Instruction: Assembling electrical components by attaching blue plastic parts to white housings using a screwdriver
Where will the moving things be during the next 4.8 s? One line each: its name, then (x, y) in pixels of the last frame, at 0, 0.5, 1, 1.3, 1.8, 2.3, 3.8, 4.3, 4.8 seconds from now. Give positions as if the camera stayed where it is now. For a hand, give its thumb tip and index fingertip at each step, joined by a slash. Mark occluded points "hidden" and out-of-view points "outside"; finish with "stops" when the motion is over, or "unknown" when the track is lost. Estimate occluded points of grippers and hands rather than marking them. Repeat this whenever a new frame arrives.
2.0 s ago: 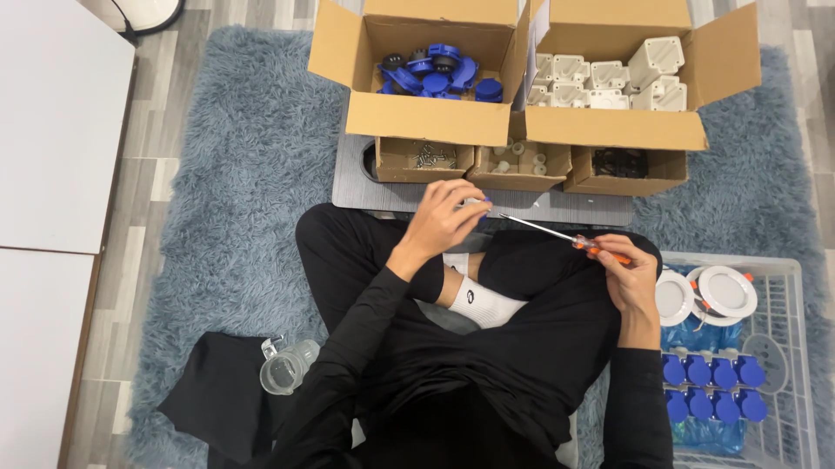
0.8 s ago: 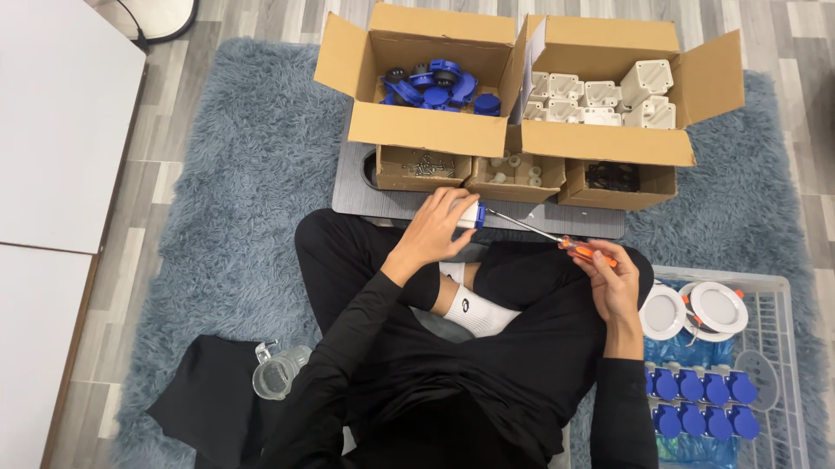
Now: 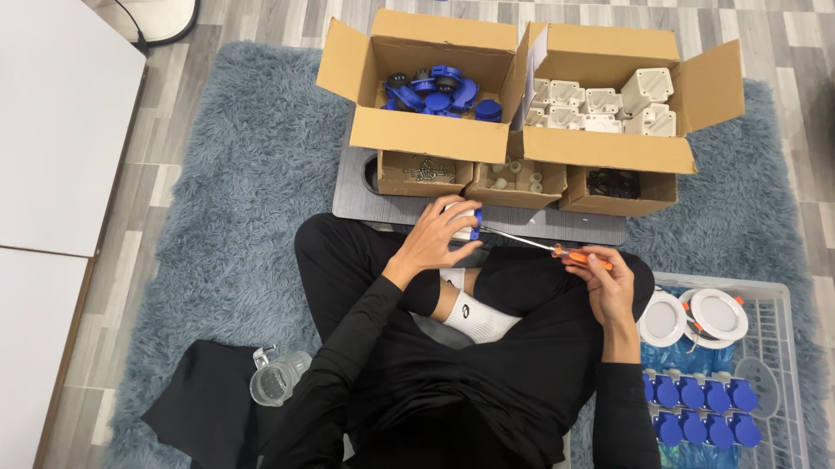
left hand: (479, 241)/(475, 225) (475, 230)/(478, 219) stops
right hand: (593, 255)/(587, 246) (591, 254)/(584, 246) (585, 249)/(577, 250) (573, 256)/(574, 244) (585, 245)/(569, 244) (581, 247)/(566, 243) stops

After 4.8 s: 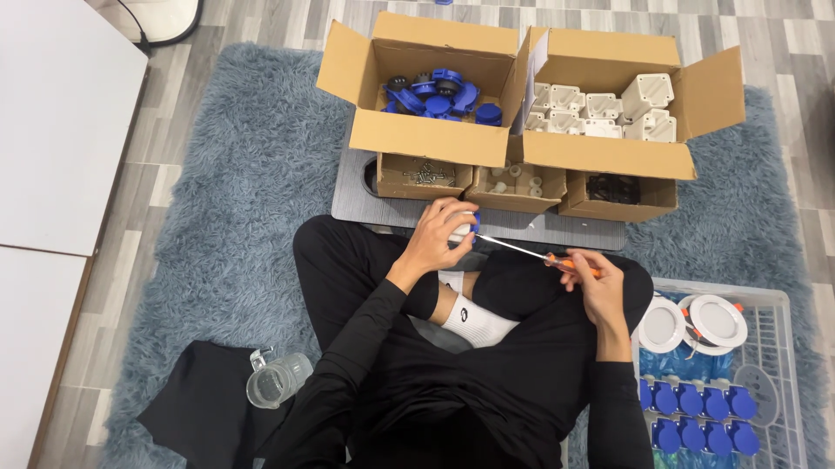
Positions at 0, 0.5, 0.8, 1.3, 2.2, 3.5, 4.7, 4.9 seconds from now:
orange-handled screwdriver: (540, 255) (539, 255) (539, 255) (539, 256) (544, 254) (558, 234) (551, 255) (552, 255)
left hand: (474, 233)/(475, 224) (470, 236)/(475, 222) (470, 237)/(476, 222) (471, 236)/(482, 217) (473, 234)/(481, 217) (469, 232)/(468, 202) (475, 235)/(471, 230) (474, 234)/(474, 227)
right hand: (578, 254)/(570, 248) (574, 257)/(572, 247) (581, 254)/(569, 249) (579, 256)/(569, 249) (577, 264)/(575, 257) (591, 260)/(590, 245) (597, 261)/(589, 254) (598, 261)/(589, 254)

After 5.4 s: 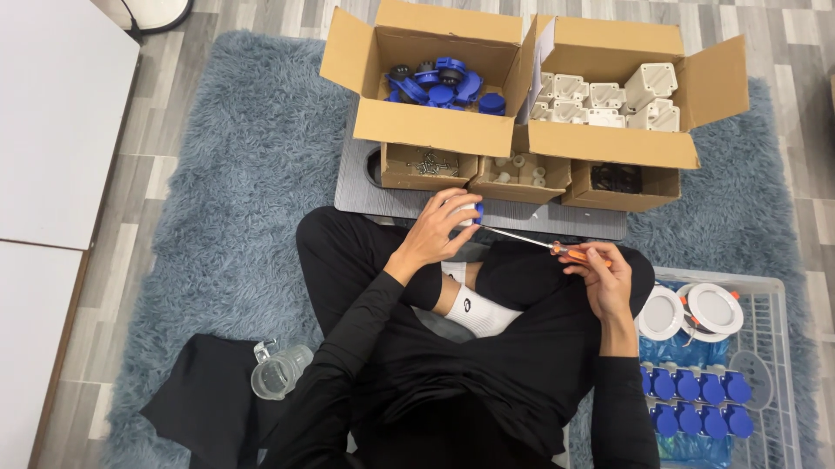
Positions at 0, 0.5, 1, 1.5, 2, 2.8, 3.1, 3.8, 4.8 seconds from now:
left hand: (478, 225)/(481, 215) (478, 225)/(481, 216) (475, 225)/(481, 218) (472, 227)/(480, 218) (473, 227)/(479, 219) (478, 224)/(482, 217) (476, 225)/(482, 218) (482, 223)/(483, 212) (430, 170)/(429, 169)
right hand: (594, 250)/(585, 243) (591, 247)/(579, 242) (577, 250)/(572, 238) (571, 251)/(572, 234) (573, 248)/(571, 237) (580, 253)/(575, 246) (572, 258)/(577, 243) (590, 255)/(582, 247) (596, 254)/(586, 245)

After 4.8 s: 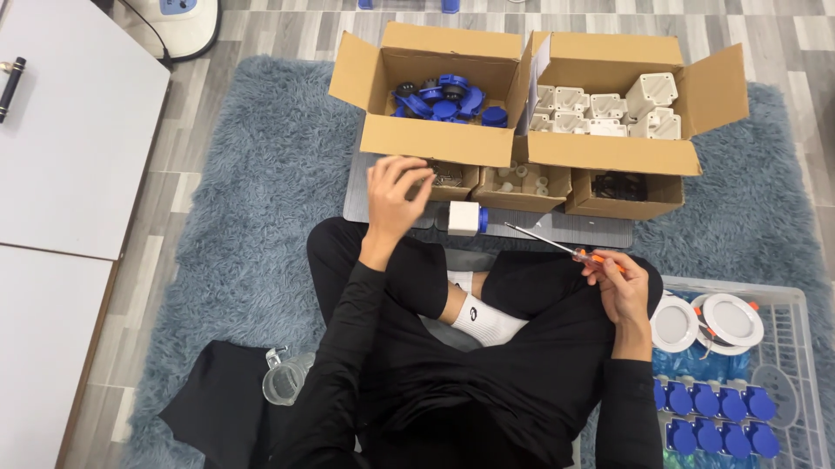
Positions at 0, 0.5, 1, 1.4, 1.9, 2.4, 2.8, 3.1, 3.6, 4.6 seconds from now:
orange-handled screwdriver: (566, 249) (558, 246) (551, 249) (553, 252) (552, 253) (552, 251) (551, 251) (551, 251) (550, 251) (557, 252)
left hand: (436, 176)/(435, 175) (478, 231)/(478, 200) (477, 238)/(487, 223) (487, 236)/(486, 227) (490, 235)/(486, 227) (488, 233)/(487, 228) (484, 233)/(491, 227) (481, 235)/(489, 228) (480, 235)/(489, 228) (487, 226)/(490, 224)
right hand: (607, 258)/(597, 248) (600, 259)/(594, 246) (597, 257)/(589, 248) (595, 258)/(586, 249) (595, 257)/(586, 250) (587, 259)/(582, 250) (595, 250)/(580, 244) (579, 263)/(582, 248) (578, 257)/(576, 248) (593, 252)/(588, 257)

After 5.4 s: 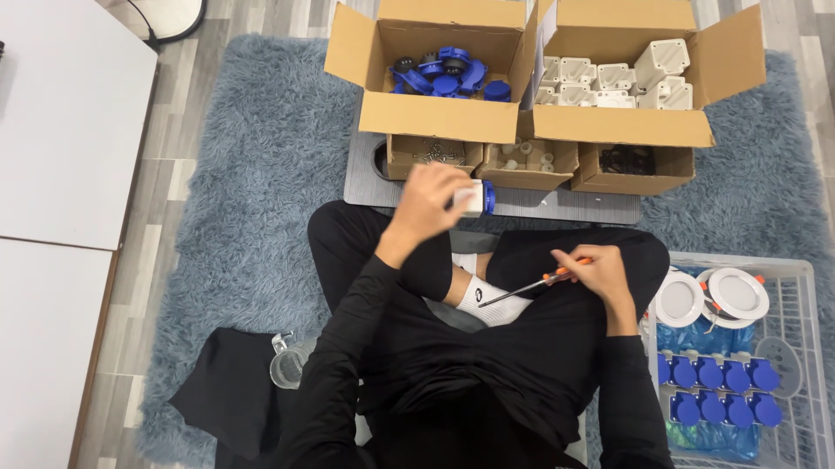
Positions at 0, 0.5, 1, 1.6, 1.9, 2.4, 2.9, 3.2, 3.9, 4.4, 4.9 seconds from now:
orange-handled screwdriver: (536, 284) (517, 302) (520, 304) (513, 307) (513, 307) (513, 307) (513, 307) (513, 307) (512, 312) (529, 300) (522, 282)
blue socket cover with black core: (488, 198) (487, 198) (482, 198) (475, 207) (490, 266) (482, 258) (474, 259) (472, 256) (469, 249) (458, 248) (455, 242)
left hand: (470, 192)/(473, 186) (471, 220)/(494, 198) (479, 220)/(495, 192) (488, 227)/(488, 204) (505, 285)/(493, 259) (492, 279)/(481, 252) (480, 274)/(473, 253) (476, 260)/(474, 250) (461, 239)/(478, 234) (452, 231)/(473, 239) (465, 236)/(467, 238)
right hand: (557, 256)/(564, 267) (520, 275)/(534, 285) (520, 266)/(534, 276) (527, 259)/(531, 260) (516, 254)/(509, 239) (531, 250)/(522, 247) (666, 177)/(660, 165) (644, 188)/(641, 171) (520, 312)/(529, 298) (552, 318)/(555, 311) (535, 299)/(537, 291)

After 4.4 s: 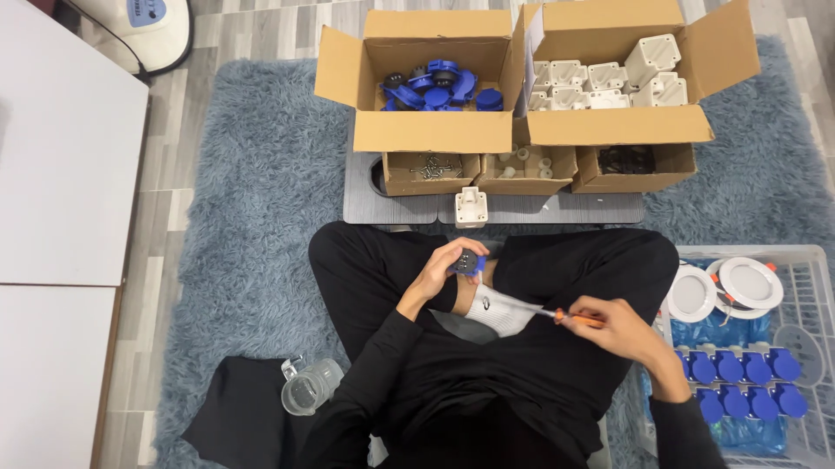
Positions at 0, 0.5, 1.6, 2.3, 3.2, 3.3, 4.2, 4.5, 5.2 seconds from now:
orange-handled screwdriver: (543, 311) (535, 293) (534, 295) (527, 299) (524, 297) (524, 298) (514, 303) (510, 310) (506, 308)
left hand: (461, 246)/(481, 253) (473, 251)/(476, 252) (480, 258)/(480, 259) (479, 256)/(478, 262) (478, 253)/(474, 257) (478, 253)/(474, 256) (475, 253)/(471, 265) (474, 252)/(468, 265) (470, 250)/(464, 261)
right hand: (568, 329)/(570, 320) (549, 309)/(551, 301) (547, 312)/(550, 302) (539, 315)/(539, 305) (535, 314)/(537, 305) (535, 314)/(537, 305) (524, 319)/(524, 311) (526, 312)/(516, 327) (515, 318)/(509, 318)

